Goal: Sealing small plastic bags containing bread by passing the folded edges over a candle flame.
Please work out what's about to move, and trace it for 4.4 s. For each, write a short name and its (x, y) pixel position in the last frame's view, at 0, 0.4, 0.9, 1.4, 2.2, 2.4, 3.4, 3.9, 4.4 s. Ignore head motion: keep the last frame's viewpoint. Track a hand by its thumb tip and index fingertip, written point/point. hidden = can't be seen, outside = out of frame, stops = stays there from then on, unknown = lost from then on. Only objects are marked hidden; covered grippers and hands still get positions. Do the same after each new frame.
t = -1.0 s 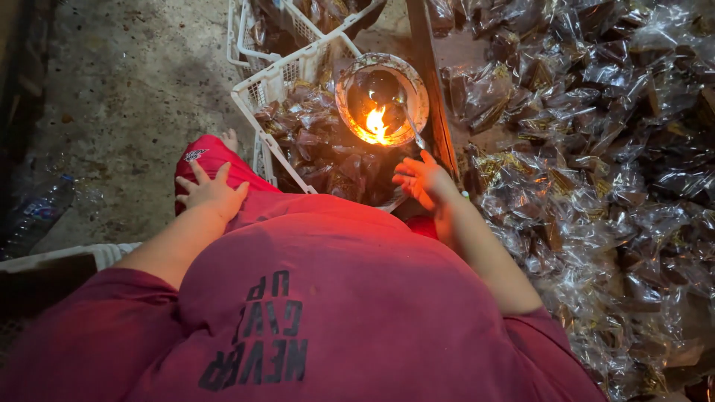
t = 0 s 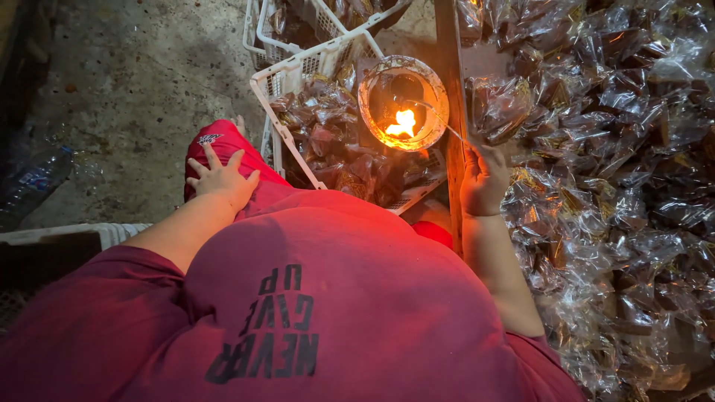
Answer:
metal spoon: (446, 125) (442, 130) (441, 129) (437, 128) (440, 131) (443, 142) stops
small plastic bag of bread: hidden hidden hidden hidden hidden hidden (411, 151) (379, 182) (379, 179)
left hand: (255, 167)/(240, 151) (255, 167)/(239, 151) (255, 166)/(239, 151) (255, 166)/(239, 150) (260, 166)/(242, 149) (260, 165)/(241, 148) (390, 174)/(385, 157) (372, 167)/(369, 161) (392, 164)/(383, 164)
right hand: (470, 149)/(468, 141) (459, 152)/(456, 144) (456, 153)/(453, 143) (452, 153)/(450, 143) (435, 151)/(448, 148) (471, 166)/(473, 148) (459, 161)/(465, 151) (396, 178)/(400, 185) (444, 162)/(437, 160)

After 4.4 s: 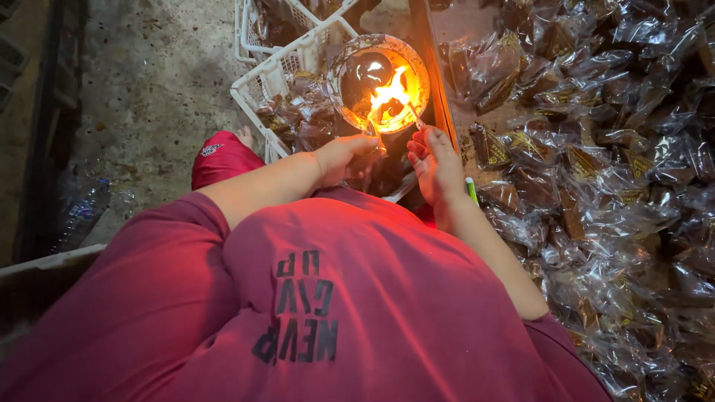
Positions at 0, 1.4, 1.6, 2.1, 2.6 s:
small plastic bag of bread: (488, 146) (494, 96) (381, 145) (374, 160) (381, 161)
left hand: (378, 141)/(371, 143) (369, 147)/(369, 137) (378, 151)/(379, 131) (369, 145)/(358, 138) (389, 191)/(384, 159)
right hand: (432, 130)/(427, 130) (469, 117)/(493, 105) (388, 157)/(412, 109) (395, 151)/(396, 156) (413, 140)/(415, 132)

